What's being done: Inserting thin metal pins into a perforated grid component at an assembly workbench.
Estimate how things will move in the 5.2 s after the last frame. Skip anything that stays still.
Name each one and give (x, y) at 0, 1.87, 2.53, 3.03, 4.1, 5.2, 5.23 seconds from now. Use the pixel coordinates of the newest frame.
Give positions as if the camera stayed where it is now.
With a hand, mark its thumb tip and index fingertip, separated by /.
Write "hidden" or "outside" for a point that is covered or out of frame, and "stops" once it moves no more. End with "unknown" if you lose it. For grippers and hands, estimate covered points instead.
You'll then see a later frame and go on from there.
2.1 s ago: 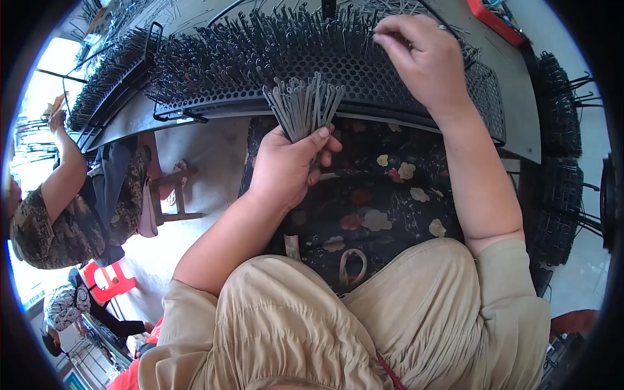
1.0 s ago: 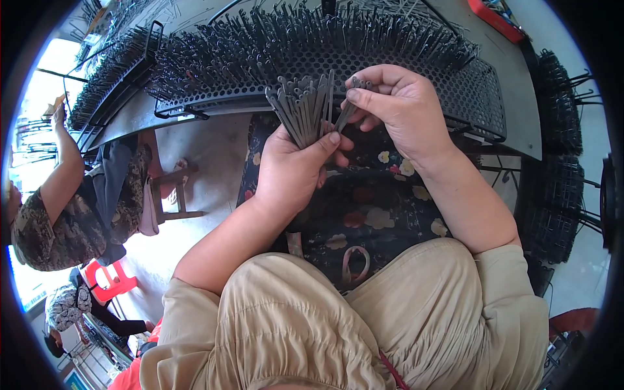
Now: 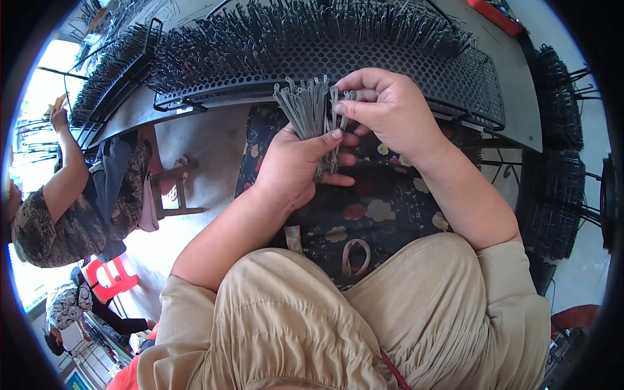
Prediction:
bundle of thin metal pins: (307, 115) (311, 114) (312, 113) hidden (320, 104) (322, 115) (323, 114)
small bunch of metal pins: (341, 122) (391, 36) hidden hidden hidden hidden hidden
small bunch of metal pins: hidden hidden hidden hidden (361, 105) (442, 43) (443, 43)
left hand: (338, 133)/(343, 122) (338, 131)/(337, 134) (339, 132)/(337, 135) unknown
right hand: (341, 104)/(337, 92) (407, 30)/(402, 22) (381, 23)/(377, 13) (395, 21)/(391, 10) (369, 91)/(363, 49) (478, 43)/(481, 36) (478, 43)/(482, 36)

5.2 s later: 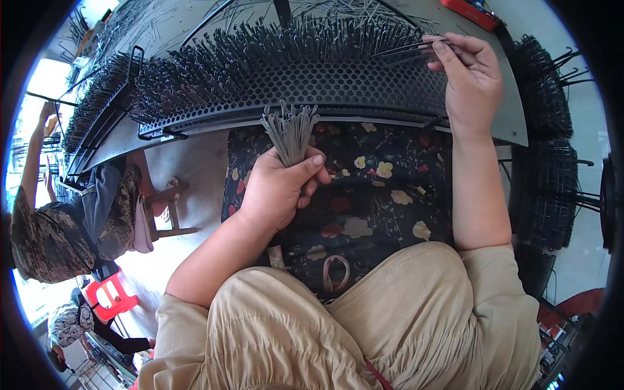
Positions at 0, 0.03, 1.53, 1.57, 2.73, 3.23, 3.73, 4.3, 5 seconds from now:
bundle of thin metal pins: (291, 136) (291, 136) (316, 125) (316, 127) (297, 134) stops
small bunch of metal pins: (406, 50) (407, 49) (408, 54) (407, 53) (389, 45) (382, 46) (370, 34) (373, 42) (375, 43)
left hand: (319, 157)/(319, 158) (320, 157)/(320, 157) (335, 155)/(333, 155) (335, 156)/(333, 155) (322, 156)/(321, 158) stops
right hand: (443, 44)/(446, 35) (444, 44)/(447, 36) (428, 40)/(427, 36) (426, 40)/(427, 36) (412, 33)/(411, 31) (400, 32)/(404, 30) (382, 36)/(378, 27) (382, 27)/(379, 21) (380, 30)/(372, 16)

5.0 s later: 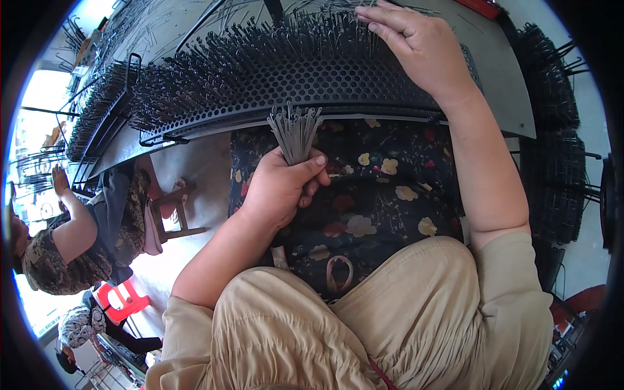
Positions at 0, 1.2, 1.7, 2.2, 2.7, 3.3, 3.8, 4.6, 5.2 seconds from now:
bundle of thin metal pins: (295, 136) (312, 117) (316, 120) stops
small bunch of metal pins: hidden (372, 108) (422, 47) (410, 50) (410, 52) (392, 36) (393, 40) hidden hidden
left hand: (322, 157)/(321, 160) (341, 129)/(351, 136) (342, 135)/(347, 145) stops
right hand: (375, 24)/(365, 9) (396, 80)/(392, 69) (454, 40)/(453, 32) (441, 46)/(438, 41) (443, 43)/(441, 39) (404, 27)/(396, 8) (406, 30)/(400, 14) (403, 48)/(393, 40) (399, 50)/(381, 28)

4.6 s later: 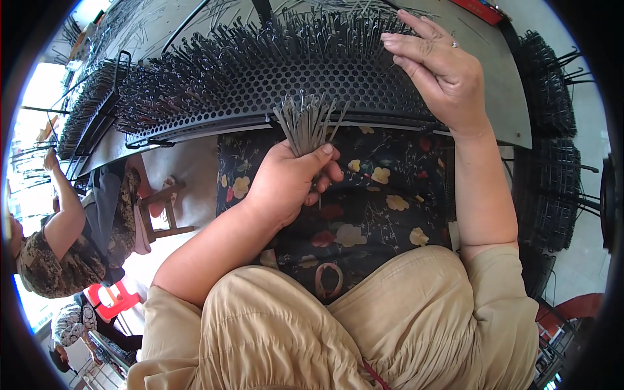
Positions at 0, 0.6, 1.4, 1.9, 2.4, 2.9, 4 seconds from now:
bundle of thin metal pins: (306, 128) (306, 128) (313, 130) (319, 139) (319, 137) hidden (324, 144)
small bunch of metal pins: hidden hidden (350, 131) (423, 54) (408, 44) (400, 50) hidden
left hand: (328, 146)/(334, 155) (329, 148)/(333, 155) (339, 151)/(346, 154) (342, 160)/(349, 158) (340, 159)/(347, 155) unknown
right hand: (399, 53)/(388, 44) (394, 55)/(376, 31) (365, 116)/(360, 96) (448, 46)/(459, 37) (429, 36)/(433, 23) (414, 34)/(418, 29) (476, 49)/(478, 39)

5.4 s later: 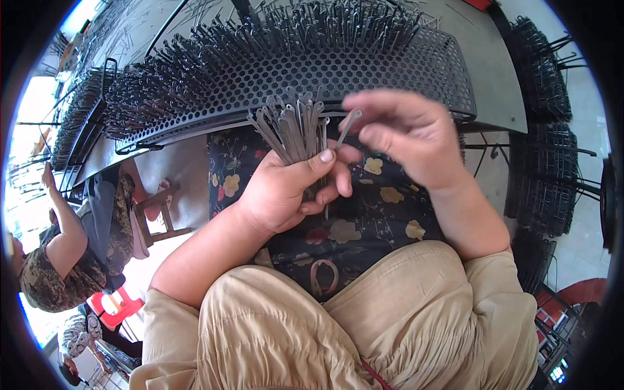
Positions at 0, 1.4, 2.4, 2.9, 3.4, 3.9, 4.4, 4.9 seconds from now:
bundle of thin metal pins: (295, 133) (286, 125) (201, 146) (189, 147) (213, 139) (211, 139) (218, 139) (227, 138)
thin metal pin: hidden hidden (242, 118) (213, 123) (202, 45) hidden hidden hidden
small bunch of metal pins: hidden hidden hidden hidden hidden hidden (245, 69) (263, 42)
left hand: (326, 150)/(350, 155) (318, 146)/(332, 148) (228, 152)/(237, 158) (218, 149)/(229, 152) (238, 149)/(252, 148) (238, 148)/(252, 146) (242, 148)/(258, 152) (250, 151)/(264, 153)
right hand: (367, 130)/(354, 106) (358, 96)/(351, 78) (215, 51)/(206, 44) (222, 82)/(215, 66) (218, 35)/(237, 9) (227, 45)/(211, 43) (276, 19)/(271, 12) (299, 14)/(295, 2)

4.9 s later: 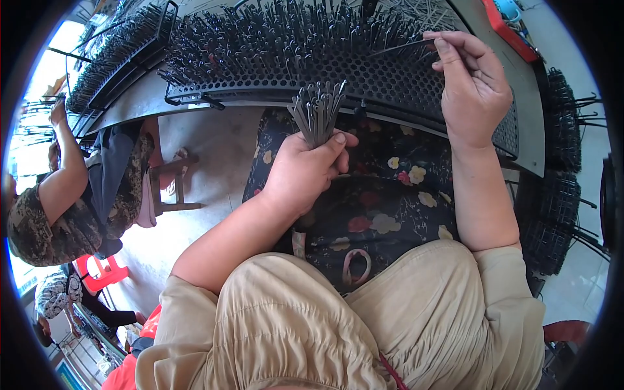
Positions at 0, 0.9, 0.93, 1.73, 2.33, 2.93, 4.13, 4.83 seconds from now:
bundle of thin metal pins: (317, 117) (322, 118) (322, 118) (319, 117) (326, 120) (332, 124) (325, 121) (335, 125)
small bunch of metal pins: (402, 47) (391, 45) (391, 43) (371, 41) hidden hidden hidden hidden
thin metal pin: hidden hidden hidden hidden hidden hidden (358, 123) (406, 101)
left hand: (341, 137)/(351, 143) (343, 138)/(353, 145) (343, 138)/(353, 145) (340, 139)/(349, 144) (351, 140)/(365, 146) (353, 144)/(360, 148) (346, 139)/(353, 144) (358, 142)/(369, 144)
right hand: (442, 42)/(444, 31) (425, 36)/(420, 26) (425, 32)/(421, 22) (387, 26)/(385, 18) (368, 85)/(357, 74) (450, 38)/(454, 29) (416, 38)/(416, 32) (425, 76)/(426, 56)

